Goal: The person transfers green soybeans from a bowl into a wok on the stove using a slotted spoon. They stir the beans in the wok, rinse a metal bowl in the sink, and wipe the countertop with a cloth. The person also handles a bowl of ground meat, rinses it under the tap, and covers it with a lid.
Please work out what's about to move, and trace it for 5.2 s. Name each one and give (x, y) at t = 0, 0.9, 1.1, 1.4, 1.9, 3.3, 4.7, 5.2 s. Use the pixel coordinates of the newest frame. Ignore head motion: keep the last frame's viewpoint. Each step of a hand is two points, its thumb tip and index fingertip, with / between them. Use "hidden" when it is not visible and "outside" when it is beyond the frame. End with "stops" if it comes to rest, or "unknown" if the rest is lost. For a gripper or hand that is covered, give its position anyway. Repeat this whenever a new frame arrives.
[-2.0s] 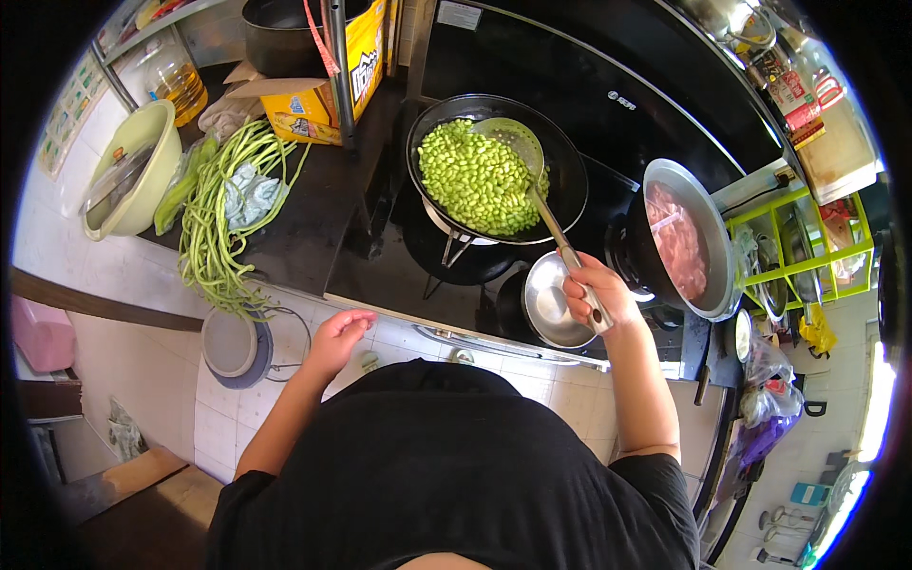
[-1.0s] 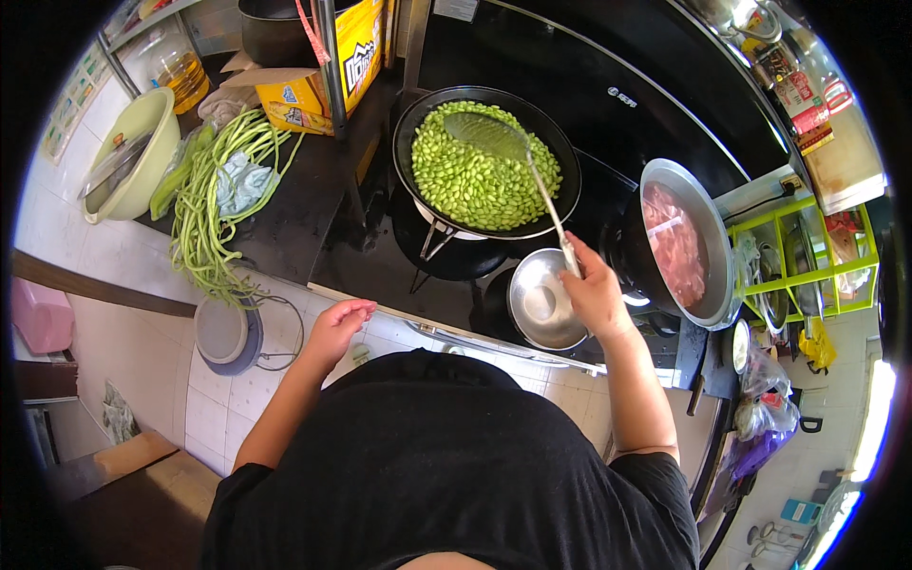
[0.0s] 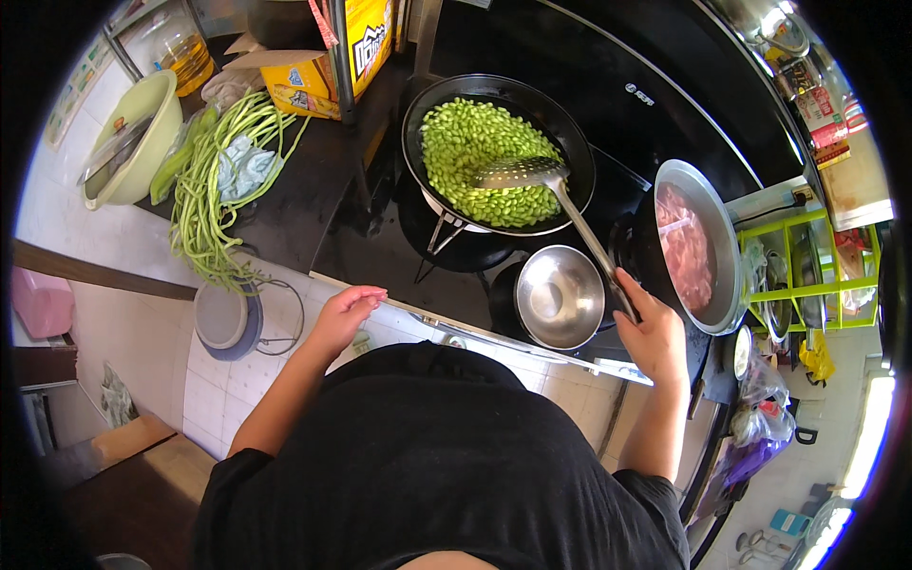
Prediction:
metal slotted spoon: (560, 191) (561, 147) (548, 146) (512, 168) (515, 195) stops
small stainless steel bowl: (560, 296) (560, 296) (560, 296) (560, 296) (560, 296) (585, 361) (543, 387) (534, 408)
light blue cloth: (244, 168) (244, 168) (244, 168) (244, 168) (244, 168) (244, 168) (312, 207) (386, 161)
left hand: (375, 301)/(384, 293) (369, 301)/(377, 294) (361, 301)/(370, 295) (359, 296)/(368, 290) (367, 288)/(377, 283) (344, 223)/(339, 207) (294, 163)/(279, 151) (392, 163)/(393, 137)
right hand: (623, 318)/(625, 271) (593, 274)/(604, 233) (567, 262)/(581, 227) (523, 276)/(538, 241) (594, 327)/(609, 323) (614, 395)/(621, 380) (575, 425)/(582, 410) (560, 454)/(571, 438)

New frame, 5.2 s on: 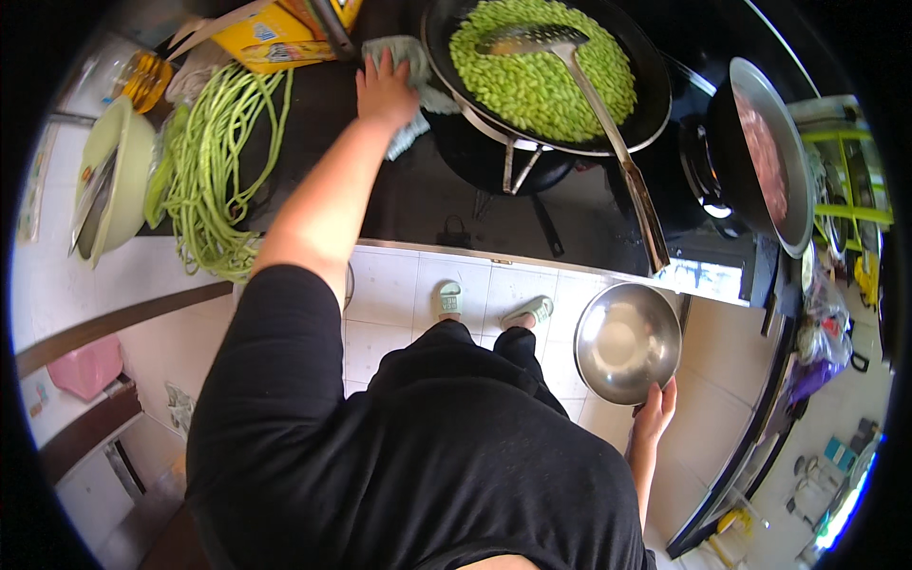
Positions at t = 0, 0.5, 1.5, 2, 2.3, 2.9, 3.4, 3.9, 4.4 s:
small stainless steel bowl: (627, 343) (638, 353) (699, 420) (713, 419) (743, 403) (778, 395) (796, 414) (793, 439) (769, 461)
light blue cloth: (405, 88) (464, 162) (706, 243) (746, 261) (756, 255) (752, 216) (733, 254) (788, 360) (776, 390)
left hand: (410, 89)/(403, 61) (474, 183)/(463, 145) (700, 282)/(709, 249) (736, 294)/(746, 265) (756, 262)/(764, 246) (755, 220)/(762, 207) (736, 270)/(742, 256) (792, 362)/(796, 351) (766, 408)/(776, 401)
right hand: (651, 386)/(659, 368) (652, 392)/(660, 375) (683, 447)/(690, 437) (697, 445)/(702, 436) (727, 431)/(729, 423) (761, 421)/(761, 414) (775, 429)/(772, 427) (772, 452)/(770, 449) (754, 477)/(753, 473)

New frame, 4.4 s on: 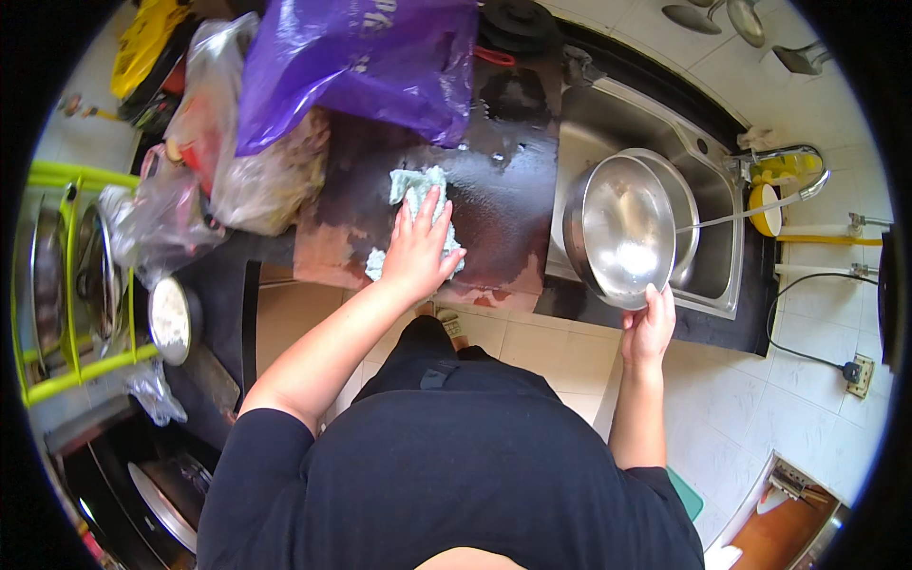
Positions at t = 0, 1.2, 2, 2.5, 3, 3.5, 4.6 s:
small stainless steel bowl: (624, 231) (645, 252) (657, 247) (679, 265) (672, 284) (602, 220) (483, 79)
light blue cloth: (419, 211) (433, 60) (481, 219) (475, 231) (416, 88) (423, 214) (395, 243)
left hand: (458, 249)/(447, 205) (417, 81)/(434, 69) (501, 279)/(508, 241) (499, 274)/(508, 254) (403, 95)/(413, 73) (408, 247)/(420, 229) (378, 232)/(383, 214)
right hand: (652, 285)/(648, 267) (659, 317)/(662, 298) (676, 295)/(674, 275) (691, 309)/(691, 290) (684, 334)/(687, 315) (638, 265)/(634, 246) (566, 176)/(571, 168)

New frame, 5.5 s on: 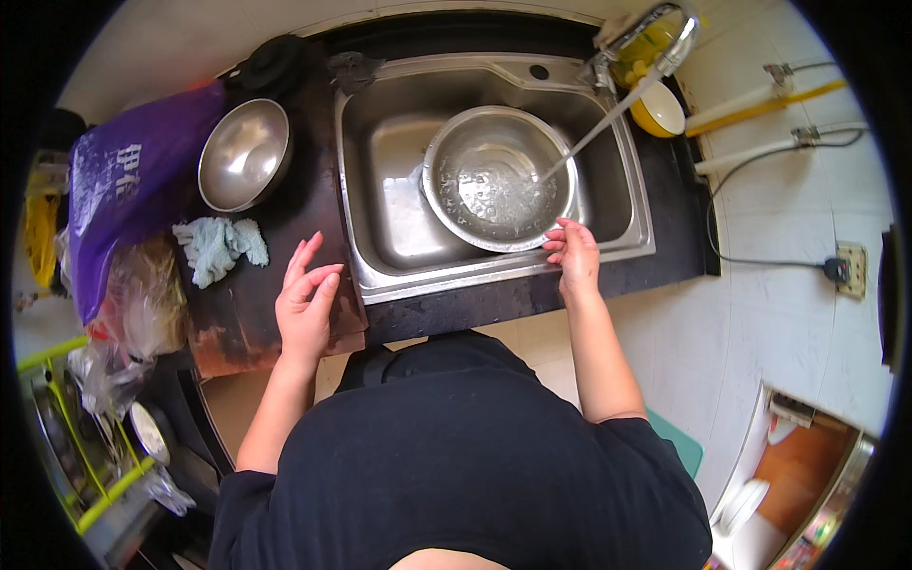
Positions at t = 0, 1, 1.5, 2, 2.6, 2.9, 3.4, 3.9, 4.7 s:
left hand: (336, 280)/(338, 273) (392, 549)/(384, 545) outside outside outside outside outside outside outside
right hand: (566, 223)/(554, 220) (315, 462)/(328, 463) outside outside outside outside outside outside outside

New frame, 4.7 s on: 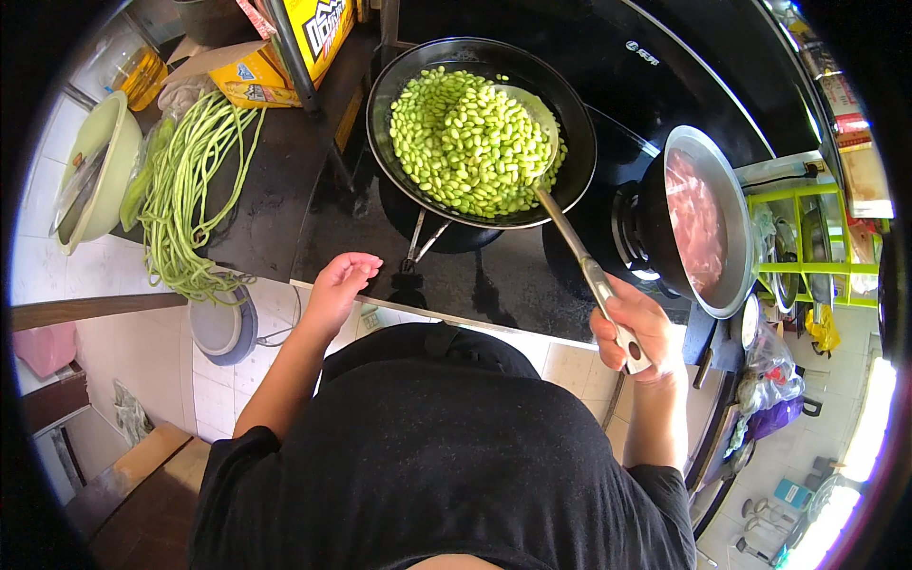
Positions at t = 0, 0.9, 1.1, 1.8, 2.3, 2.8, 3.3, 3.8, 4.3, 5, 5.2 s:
metal slotted spoon: (542, 194) (565, 112) (528, 130) (542, 179) (546, 161) (547, 159) (604, 141) (548, 171) (527, 180) (576, 148) (562, 134)
left hand: (365, 264)/(376, 262) (351, 275)/(362, 270) (349, 277)/(359, 272) (363, 269)/(372, 266) (369, 266)/(379, 263) (363, 271)/(373, 266) stops
right hand: (616, 300)/(588, 274) (589, 214)/(588, 186) (578, 214)/(565, 201) (610, 307)/(594, 267) (609, 335)/(605, 279) (596, 292)/(598, 249) (622, 271)/(628, 232) (597, 292)/(585, 256) (609, 312)/(582, 270) (599, 256)/(600, 222) (592, 271)/(601, 230)

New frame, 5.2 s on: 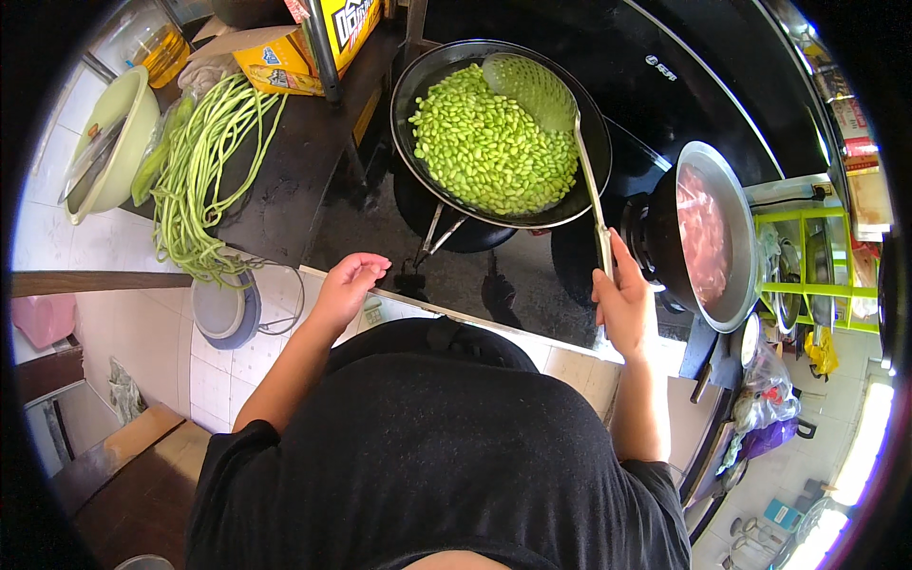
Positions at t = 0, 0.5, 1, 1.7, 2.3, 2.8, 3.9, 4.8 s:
metal slotted spoon: (579, 138) (516, 198) (552, 200) (530, 204) (552, 205) (555, 207) (579, 137) (592, 121)
single green soybean: hidden hidden hidden hidden hidden (498, 124) (312, 164) hidden
left hand: (376, 266)/(384, 263) (378, 263)/(387, 261) (378, 264)/(386, 261) (477, 133)/(477, 130) (477, 143)/(484, 137) (487, 135)/(494, 131) (307, 170)/(315, 166) (280, 225)/(286, 223)
right hand: (600, 273)/(610, 234) (597, 283)/(566, 259) (622, 300)/(594, 271) (618, 319)/(581, 288) (628, 327)/(589, 291) (624, 318)/(587, 285) (579, 275)/(600, 229) (587, 248)/(606, 215)

